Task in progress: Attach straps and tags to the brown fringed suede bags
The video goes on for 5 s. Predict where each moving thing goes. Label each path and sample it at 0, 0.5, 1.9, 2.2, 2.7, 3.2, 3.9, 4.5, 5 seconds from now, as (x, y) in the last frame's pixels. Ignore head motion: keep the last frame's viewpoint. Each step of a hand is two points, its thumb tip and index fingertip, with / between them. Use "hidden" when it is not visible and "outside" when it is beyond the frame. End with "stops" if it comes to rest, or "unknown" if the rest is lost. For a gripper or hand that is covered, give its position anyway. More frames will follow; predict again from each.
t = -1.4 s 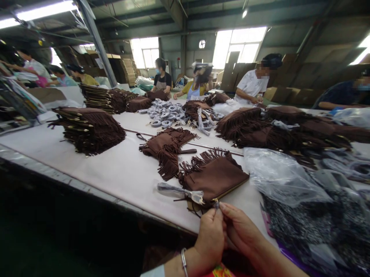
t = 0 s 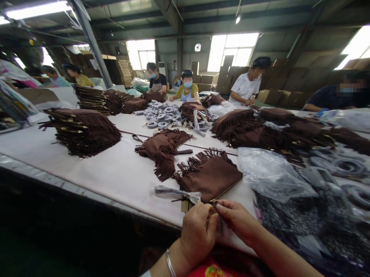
brown fringed suede bag: (209, 176) (212, 175) (212, 175) (213, 174) (212, 169) (216, 168) (215, 170) (219, 170) (219, 170)
plastic-wrapped wrist strap: (219, 215) (229, 222) (228, 224) (230, 216) (221, 186) (210, 183) stops
left hand: (215, 217)/(217, 214) (214, 210)/(221, 202) (211, 203)/(215, 201) (214, 204)/(220, 199) (217, 196)/(215, 198) (212, 188)/(212, 192) (217, 185)/(211, 194) (221, 183)/(210, 191) (218, 183)/(209, 191)
right hand: (216, 207)/(215, 210) (218, 206)/(220, 217) (217, 207)/(219, 218) (221, 203)/(220, 209) (227, 187)/(221, 193) (210, 187)/(213, 192) unknown

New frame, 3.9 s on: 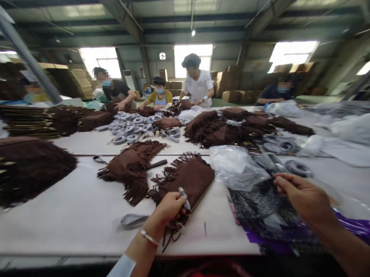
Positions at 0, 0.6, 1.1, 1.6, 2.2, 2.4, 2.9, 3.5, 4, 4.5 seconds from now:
brown fringed suede bag: (186, 180) (189, 180) (190, 178) (193, 193) (187, 192) stops
plastic-wrapped wrist strap: (184, 199) (185, 196) (185, 196) (185, 201) (183, 202) (184, 203) (185, 204) (183, 206) (179, 213) hidden
roll of clear tape: hidden (319, 190) (330, 189) (309, 193) hidden hidden hidden hidden hidden hidden
left hand: (190, 196)/(187, 206) (193, 193)/(185, 203) (191, 192)/(185, 202) (188, 199)/(186, 209) (186, 203)/(186, 211) (185, 204)/(186, 211) (186, 205)/(186, 212) (186, 205)/(184, 212) (184, 204)/(180, 210) unknown

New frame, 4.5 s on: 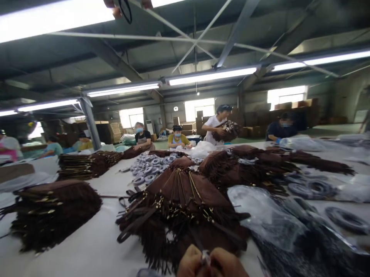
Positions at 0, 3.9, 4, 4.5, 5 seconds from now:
stack of brown fringed bags: (180, 196) (185, 194) (183, 191) (179, 197) (185, 211)

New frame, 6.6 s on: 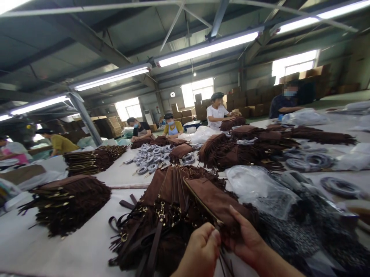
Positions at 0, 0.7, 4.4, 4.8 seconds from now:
brown fringed suede bag: (215, 202) (181, 198) (180, 200) (184, 202)
left hand: (221, 229)/(216, 244) (211, 230)/(210, 239) (218, 228)/(217, 235) (220, 232)/(223, 236)
right hand: (226, 208)/(220, 213) (204, 194)/(200, 192) (260, 197)/(263, 201) (233, 242)/(240, 249)

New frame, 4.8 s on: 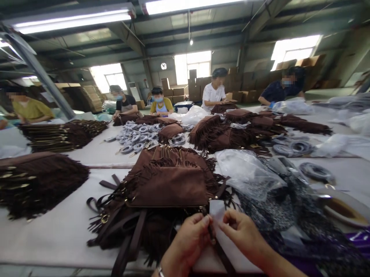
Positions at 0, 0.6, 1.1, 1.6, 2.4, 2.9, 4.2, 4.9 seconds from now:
small clear plastic wrapper: (217, 211) (215, 219) (220, 232) (220, 233) (214, 233) (210, 239) (198, 219) (197, 219)
left hand: (210, 217)/(211, 220) (207, 218)/(207, 222) (211, 212)/(211, 216) (211, 212)/(210, 218) (207, 215)/(209, 216) (204, 229)/(206, 239) (203, 213)/(203, 221) (201, 221)/(207, 224)
right hand: (220, 224)/(226, 230) (217, 221)/(224, 232) (219, 237)/(226, 248) (219, 237)/(224, 248) (211, 219)/(213, 232) (212, 223)/(219, 240) (210, 219)/(201, 219) (201, 218)/(197, 220)

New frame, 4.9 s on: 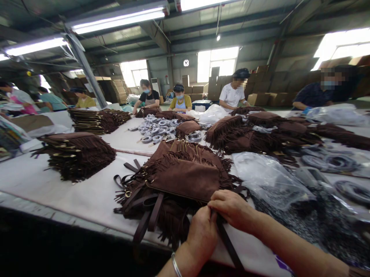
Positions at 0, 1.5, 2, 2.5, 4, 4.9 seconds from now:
small clear plastic wrapper: (210, 209) hidden hidden (217, 213) hidden (215, 222)
right hand: (215, 208)/(210, 210) outside (369, 211)/(367, 218) outside (215, 213)/(221, 223) (217, 221)/(218, 225)

